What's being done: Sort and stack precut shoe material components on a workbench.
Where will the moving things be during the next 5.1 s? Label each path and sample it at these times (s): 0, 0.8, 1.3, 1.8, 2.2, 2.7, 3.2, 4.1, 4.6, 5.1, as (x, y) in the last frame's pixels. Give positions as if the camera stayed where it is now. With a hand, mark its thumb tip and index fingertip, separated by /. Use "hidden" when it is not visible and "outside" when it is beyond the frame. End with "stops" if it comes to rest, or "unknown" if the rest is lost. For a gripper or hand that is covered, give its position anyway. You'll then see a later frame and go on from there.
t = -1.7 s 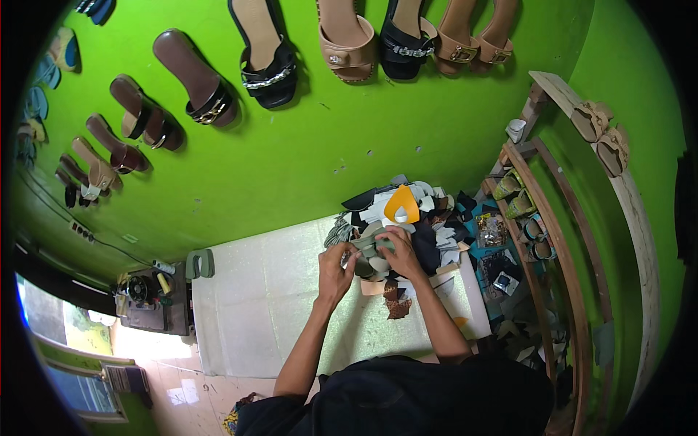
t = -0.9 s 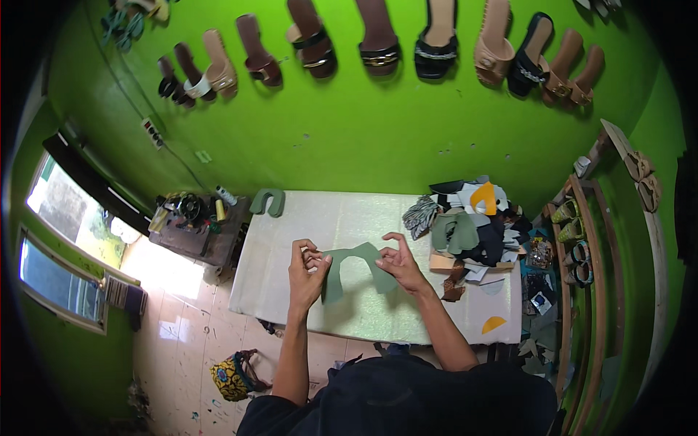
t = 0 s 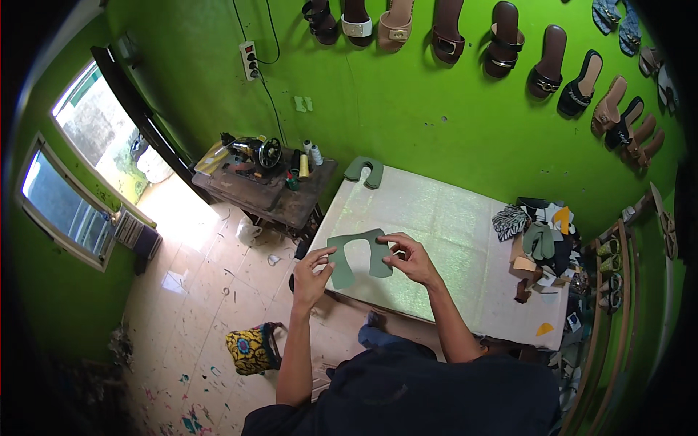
green U-shaped shoe upper piece: (358, 240) (344, 185) (348, 176) (361, 166) (371, 165) stops
left hand: (333, 268)/(333, 249) (320, 210)/(324, 188) (319, 194)/(328, 175) (336, 181)/(344, 167) (349, 179)/(355, 165) (350, 184)/(357, 170) (352, 188)/(363, 170) (329, 172)/(342, 170) (375, 212)/(392, 207) (467, 284)/(476, 278)
right hand: (386, 261)/(380, 240) (363, 215)/(361, 192) (358, 206)/(360, 183) (368, 190)/(371, 170) (376, 184)/(379, 168) (379, 190)/(381, 174) (372, 198)/(377, 177) (366, 187)/(382, 177) (407, 242)/(432, 235) (477, 332)/(497, 325)

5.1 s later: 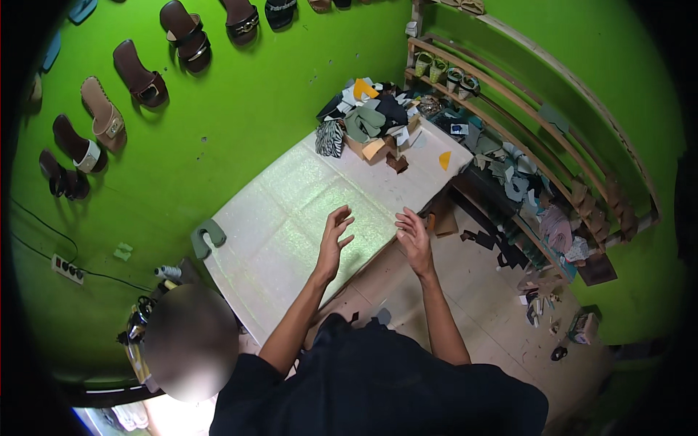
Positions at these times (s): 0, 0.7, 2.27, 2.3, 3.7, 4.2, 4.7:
green U-shaped shoe upper piece: (365, 120) (365, 120) (359, 132) (359, 132) (317, 195) (285, 295) (234, 308)
left hand: (344, 223)/(346, 208) (376, 164)/(376, 159) (349, 142)/(343, 142) (348, 142)/(343, 142) (326, 231)/(309, 222) (314, 330)/(286, 323) (260, 343)/(235, 331)
right hand: (397, 234)/(404, 210) (425, 175)/(428, 159) (367, 131)/(366, 119) (367, 131)/(365, 121) (354, 188)/(329, 179) (321, 277)/(291, 271) (268, 295)/(242, 286)

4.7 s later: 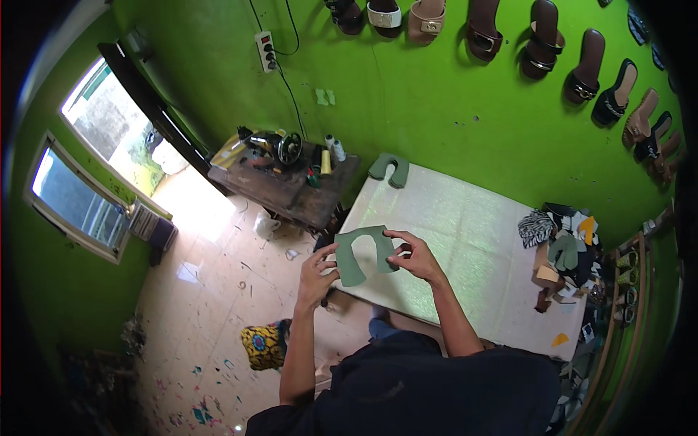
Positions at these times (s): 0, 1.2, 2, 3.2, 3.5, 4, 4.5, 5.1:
green U-shaped shoe upper piece: (363, 237) (387, 161) (396, 163) stops
left hand: (340, 274)/(338, 246) (361, 181)/(371, 166) (374, 177)/(382, 166) (375, 201)/(382, 184) (371, 199)/(376, 182) (367, 193)/(378, 194) (430, 239)/(438, 236) (509, 307)/(511, 302)
right hand: (392, 262)/(387, 234) (395, 190)/(401, 170) (405, 186)/(408, 170) (393, 202)/(397, 187) (388, 199)/(400, 185) (411, 222)/(424, 216) (466, 295)/(480, 290) (520, 350)/(530, 343)

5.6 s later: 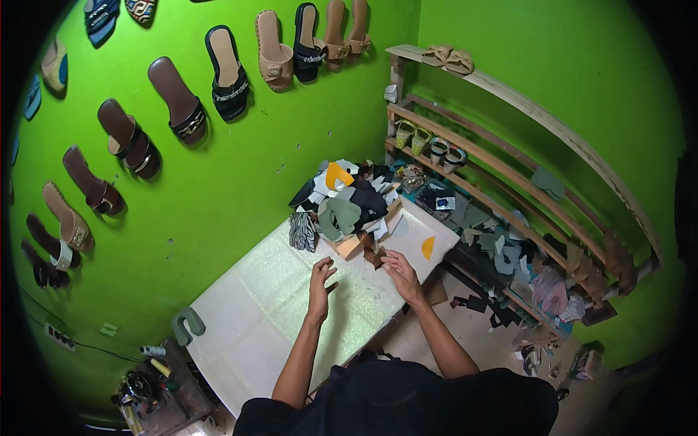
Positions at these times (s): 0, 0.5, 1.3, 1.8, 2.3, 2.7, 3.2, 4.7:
green U-shaped shoe upper piece: (339, 215) (339, 215) (334, 221) (328, 219) (315, 262) (287, 317) (257, 397) (186, 351)
left hand: (324, 267)/(330, 261) (313, 243)/(316, 242) (323, 235)/(318, 235) (314, 233)/(302, 230) (304, 286)/(299, 284) (300, 351)/(283, 341) (282, 424)/(262, 417) (191, 380)/(182, 366)
right hand: (384, 268)/(387, 253) (364, 233)/(364, 223) (344, 222)/(342, 205) (342, 220)/(340, 202) (332, 251)/(327, 250) (325, 313)/(301, 306) (293, 389)/(266, 384) (207, 364)/(192, 351)

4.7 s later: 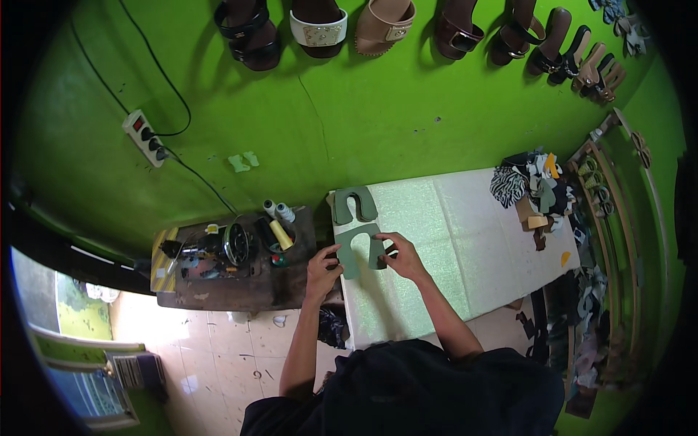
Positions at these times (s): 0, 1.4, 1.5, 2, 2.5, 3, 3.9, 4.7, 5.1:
green U-shaped shoe upper piece: (359, 233) (351, 198) stops
left hand: (343, 269)/(339, 248) (337, 222)/(340, 201) (339, 224)/(340, 200) (339, 223)/(334, 201) (344, 249)/(347, 237) (432, 273)/(428, 258) (543, 259)/(538, 250) (532, 209)/(529, 206) (526, 207)/(525, 199)
right hand: (383, 259)/(376, 237) (370, 216)/(360, 198) (370, 217)/(360, 199) (369, 222)/(368, 200) (395, 249)/(401, 232) (473, 282)/(480, 265) (560, 278)/(564, 267) (549, 216)/(551, 207) (536, 205)/(540, 194)

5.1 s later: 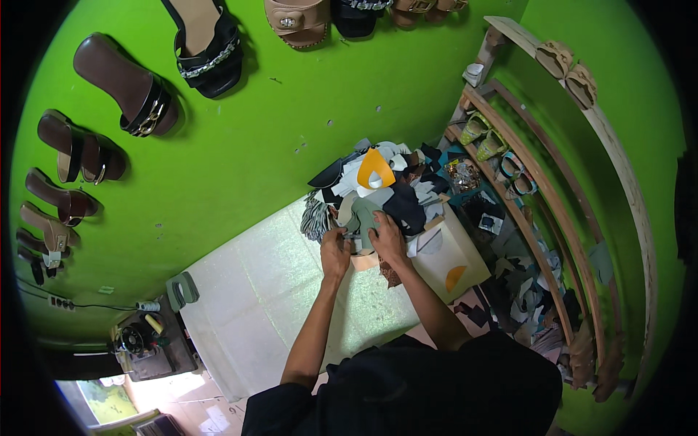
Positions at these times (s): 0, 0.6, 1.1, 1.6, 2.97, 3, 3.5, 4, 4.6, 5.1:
green U-shaped shoe upper piece: (365, 218) (359, 219) (359, 221) (351, 244) (213, 393) (209, 391) (179, 363) (169, 343) (169, 313) (175, 284)
left hand: (348, 242)/(345, 232) (344, 241)/(341, 237) (369, 255)/(353, 229) (335, 269)/(325, 262) (232, 409)/(218, 399) (229, 408)/(215, 398) (198, 384)/(185, 371) (181, 364)/(171, 349) (177, 334)/(169, 319) (181, 305)/(175, 290)
right hand: (371, 230)/(375, 212) (375, 228)/(373, 217) (370, 220)/(372, 215) (375, 233)/(377, 223) (245, 387)/(228, 377) (242, 386)/(225, 376) (209, 364)/(194, 352) (199, 353)/(185, 338) (194, 324)/(184, 309) (195, 295)/(188, 281)

